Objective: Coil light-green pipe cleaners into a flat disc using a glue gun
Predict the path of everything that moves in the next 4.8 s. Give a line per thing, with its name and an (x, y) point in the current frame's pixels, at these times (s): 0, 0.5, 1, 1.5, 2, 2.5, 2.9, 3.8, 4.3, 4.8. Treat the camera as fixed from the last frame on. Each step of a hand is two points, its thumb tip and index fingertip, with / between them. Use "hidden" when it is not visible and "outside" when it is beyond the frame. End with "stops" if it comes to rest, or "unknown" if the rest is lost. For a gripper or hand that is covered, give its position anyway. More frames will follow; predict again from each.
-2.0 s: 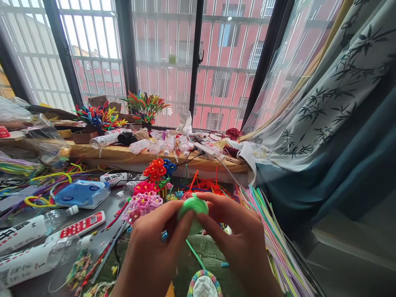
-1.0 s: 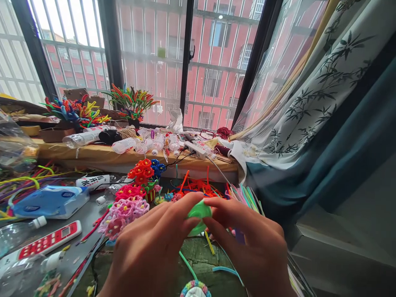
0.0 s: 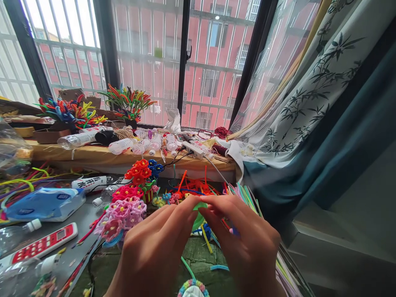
left hand: (188, 217)/(198, 203) (189, 212)/(196, 203) (190, 204)/(195, 200) (190, 206)/(195, 203) (192, 213)/(198, 206) (192, 216)/(200, 210) (192, 213)/(200, 208) (193, 214)/(202, 211) (190, 211)/(197, 209) (194, 214)/(201, 212)
right hand: (208, 207)/(200, 205) (227, 196)/(224, 203) (209, 203)/(203, 203) (200, 209)/(196, 203) (200, 216)/(198, 210) (196, 214)/(199, 212) (199, 209)/(203, 215) (200, 203)/(202, 214) (200, 207)/(200, 213) (202, 203)/(200, 215)

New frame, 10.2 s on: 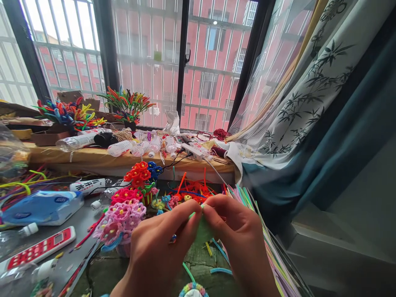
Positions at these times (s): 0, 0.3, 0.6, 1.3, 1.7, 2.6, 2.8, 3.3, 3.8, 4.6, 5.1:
light-green coiled pipe-cleaner disc: (202, 225) (202, 226) (200, 221) (202, 224) (199, 229) outside outside outside outside stops
small pastel multicolored pipe-cleaner pot: (194, 292) (194, 292) (194, 292) (194, 292) (194, 292) (194, 292) outside outside outside outside outside
left hand: (192, 215)/(200, 211) (193, 214)/(201, 211) (196, 214)/(197, 203) (196, 212)/(199, 203) (198, 211)/(202, 205) (194, 294)/outside outside outside outside outside outside
right hand: (201, 208)/(201, 214) (201, 208)/(202, 214) (201, 207)/(200, 215) (201, 204)/(199, 211) (198, 207)/(200, 218) (215, 296)/(212, 279) outside/(206, 293) outside outside/(209, 290) outside/(201, 286) outside/(203, 286)

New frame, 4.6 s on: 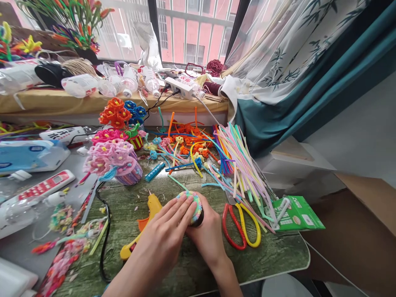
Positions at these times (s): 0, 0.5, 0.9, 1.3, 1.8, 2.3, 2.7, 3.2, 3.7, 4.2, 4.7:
light-green coiled pipe-cleaner disc: (189, 207) (189, 207) (197, 203) (195, 202) (193, 209) (195, 210) (193, 210) (189, 210) stops
small pastel multicolored pipe-cleaner pot: (191, 211) (190, 213) (201, 213) (199, 213) stops
left hand: (178, 225)/(198, 204) (176, 226)/(199, 206) (177, 221)/(201, 201) (175, 222)/(193, 201) (177, 229)/(205, 213) (181, 229)/(198, 210) (185, 224)/(196, 209) (173, 223)/(194, 210) (184, 231)/(199, 213) (183, 230)/(198, 212) (189, 231)/(203, 214)
right hand: (183, 220)/(189, 195) (182, 218)/(191, 195) (186, 219)/(200, 192) (182, 226)/(200, 190) (183, 226)/(197, 195) (184, 224)/(198, 194) (183, 226)/(198, 195) (180, 228)/(192, 196) (184, 223)/(194, 195) stops

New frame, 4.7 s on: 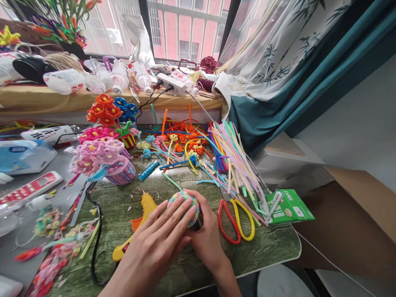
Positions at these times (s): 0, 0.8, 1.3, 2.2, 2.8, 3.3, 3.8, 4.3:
light-green coiled pipe-cleaner disc: (184, 208) hidden hidden (182, 205) (183, 207) (183, 207) (179, 208) (175, 199)
small pastel multicolored pipe-cleaner pot: (187, 211) (188, 211) (188, 209) (183, 213) (180, 213) (181, 215) (180, 214) (181, 205)
left hand: (183, 229)/(196, 212) (187, 224)/(196, 207) (188, 223)/(198, 205) (166, 216)/(169, 191) (173, 223)/(180, 208) (167, 221)/(178, 211) (182, 218)/(181, 201) (169, 204)/(176, 198)
right hand: (180, 221)/(186, 194) (183, 223)/(185, 194) (185, 226)/(184, 195) (173, 224)/(187, 190) (190, 229)/(183, 214) (190, 227)/(190, 210) (177, 226)/(183, 195) (199, 218)/(194, 218)

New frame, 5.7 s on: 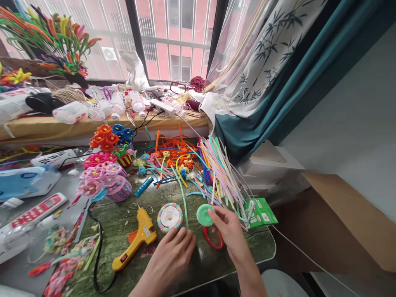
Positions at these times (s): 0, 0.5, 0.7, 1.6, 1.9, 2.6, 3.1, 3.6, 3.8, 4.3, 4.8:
light-green coiled pipe-cleaner disc: (206, 214) (213, 204) (216, 197) (197, 196) (193, 193) (172, 190) (171, 203) (169, 208) (172, 206) (166, 200) (164, 201)
long light-green pipe cleaner: (186, 216) (188, 209) (180, 197) (154, 189) (153, 193) (156, 199) (157, 203) (158, 200) (152, 200) (139, 198) (137, 198)
left hand: (188, 242)/(195, 240) (202, 233)/(207, 233) (201, 215)/(211, 219) (191, 186)/(197, 188) (178, 186)/(181, 188) (162, 189)/(166, 197) (164, 197)/(165, 208) (168, 198)/(161, 213) (168, 198)/(160, 215) (161, 191)/(155, 205) (158, 191)/(156, 202)
right hand: (206, 210)/(203, 215) (212, 197)/(210, 204) (214, 188)/(211, 198) (197, 186)/(193, 190) (194, 183)/(191, 187) (182, 184)/(178, 189) (175, 179)/(173, 184) (169, 202)/(179, 210) (172, 194)/(181, 196) (167, 189)/(176, 193) (173, 205)/(181, 207)

